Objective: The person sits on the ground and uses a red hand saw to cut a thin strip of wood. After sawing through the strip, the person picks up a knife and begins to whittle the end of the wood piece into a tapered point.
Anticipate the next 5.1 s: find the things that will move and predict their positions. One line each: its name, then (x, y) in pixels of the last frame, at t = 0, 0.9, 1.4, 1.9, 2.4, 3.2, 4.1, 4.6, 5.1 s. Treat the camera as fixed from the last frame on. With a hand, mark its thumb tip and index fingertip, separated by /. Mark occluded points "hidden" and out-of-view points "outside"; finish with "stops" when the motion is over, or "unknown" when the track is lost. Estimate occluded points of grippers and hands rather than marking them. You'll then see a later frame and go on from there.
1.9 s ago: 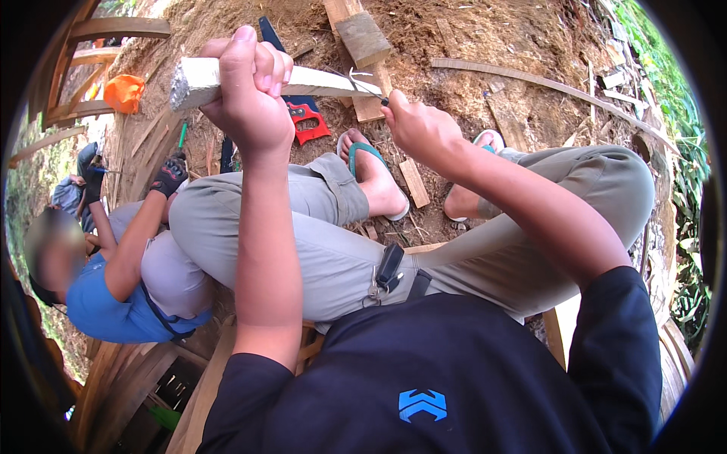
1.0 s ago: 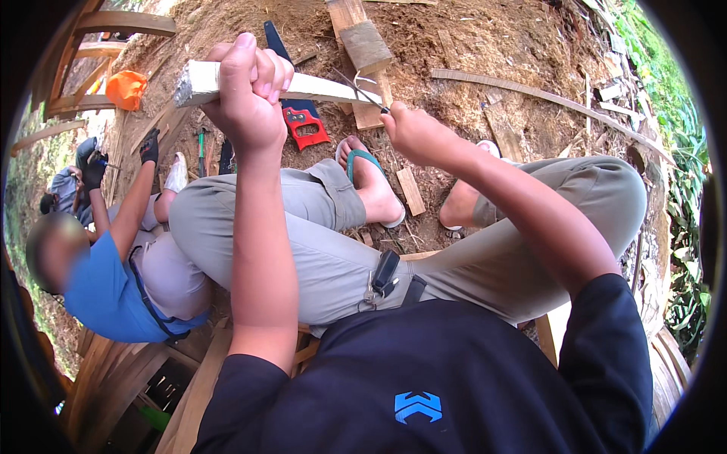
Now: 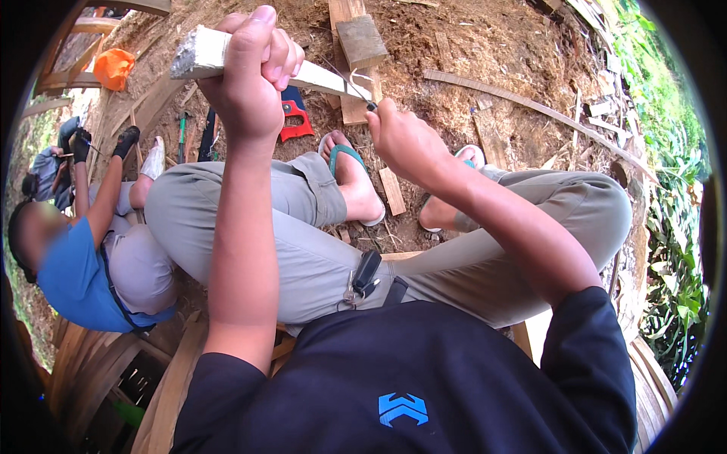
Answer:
pale tapered wooden stake: (300, 74) (307, 70) (294, 71) (286, 68) (302, 73) (287, 64) (292, 67) (282, 66) (298, 65)
whittling knife: (356, 91) (350, 79) (360, 93) (362, 87) (370, 97) (367, 94) (371, 95) (367, 95) (382, 106)
left hand: (252, 14)/(247, 58) (250, 6)/(249, 54) (240, 11)/(238, 56) (239, 7)/(238, 50) (253, 12)/(250, 57) (224, 15)/(226, 55) (231, 14)/(232, 56) (218, 14)/(223, 54) (230, 14)/(232, 59)
right hand: (371, 113)/(388, 118) (375, 111)/(391, 113) (374, 113)/(391, 120) (381, 113)/(394, 122) (387, 114)/(401, 116) (380, 120)/(394, 126) (376, 117)/(389, 127) (382, 121)/(389, 126) (395, 125)/(403, 128)

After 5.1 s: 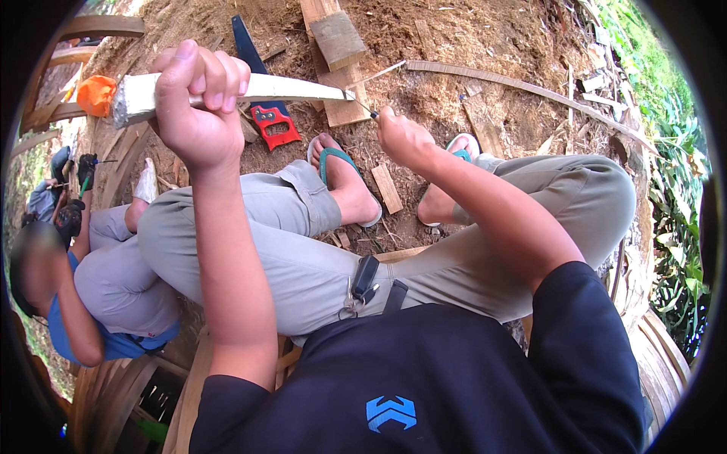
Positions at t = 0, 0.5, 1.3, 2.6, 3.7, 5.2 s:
pale tapered wooden stake: (254, 87) (253, 92) (248, 88) (244, 91) (268, 78) (269, 86)
whittling knife: (362, 106) (331, 95) (347, 98) (337, 100) (370, 110) (357, 109)
left hand: (175, 49)/(187, 94) (183, 51)/(196, 95) (178, 50)/(189, 93) (168, 57)/(180, 99) (178, 51)/(187, 96) (210, 44)/(214, 85)
right hand: (378, 124)/(387, 126) (355, 128)/(364, 127) (370, 129)/(378, 129) (366, 133)/(372, 127) (375, 131)/(377, 125) (357, 123)/(369, 133)

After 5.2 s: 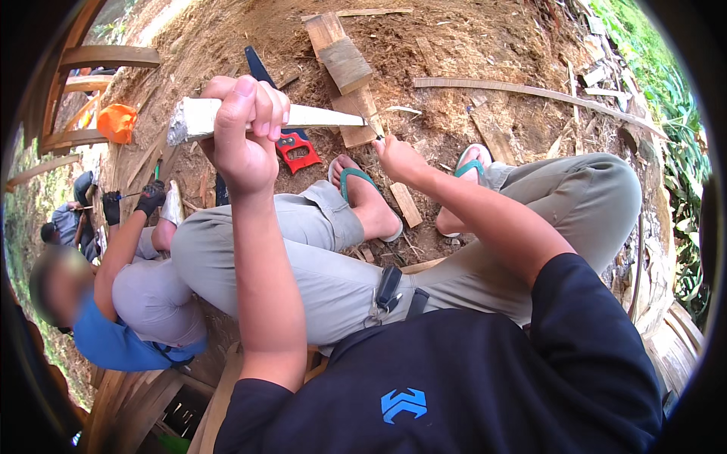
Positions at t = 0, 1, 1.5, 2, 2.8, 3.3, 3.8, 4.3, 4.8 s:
pale tapered wooden stake: (291, 116) (251, 119) (247, 135) (246, 125) (252, 115) (259, 125) (266, 120) (261, 122) (258, 125)
whittling knife: (374, 128) (375, 115) (376, 103) (382, 112) (336, 113) (317, 120) (344, 114) (351, 117) (333, 110)
left hand: (236, 81)/(242, 116) (154, 97)/(186, 110) (136, 139)/(158, 124) (137, 123)/(168, 107) (127, 107)/(152, 104) (147, 108)/(183, 111) (153, 107)/(190, 110) (156, 105)/(185, 101) (158, 105)/(189, 98)
right hand: (375, 141)/(387, 150) (381, 133)/(385, 152) (390, 120)/(389, 146) (386, 124)/(391, 146) (351, 132)/(362, 148) (334, 135)/(348, 146) (349, 138)/(365, 145) (353, 138)/(372, 142) (344, 135)/(361, 141)

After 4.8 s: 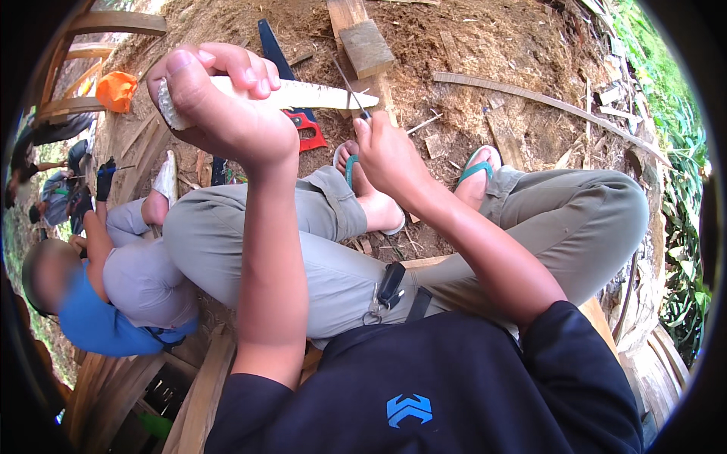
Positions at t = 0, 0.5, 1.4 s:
pale tapered wooden stake: (284, 94) (290, 88) (298, 88)
whittling knife: (352, 92) (368, 96) (373, 97)

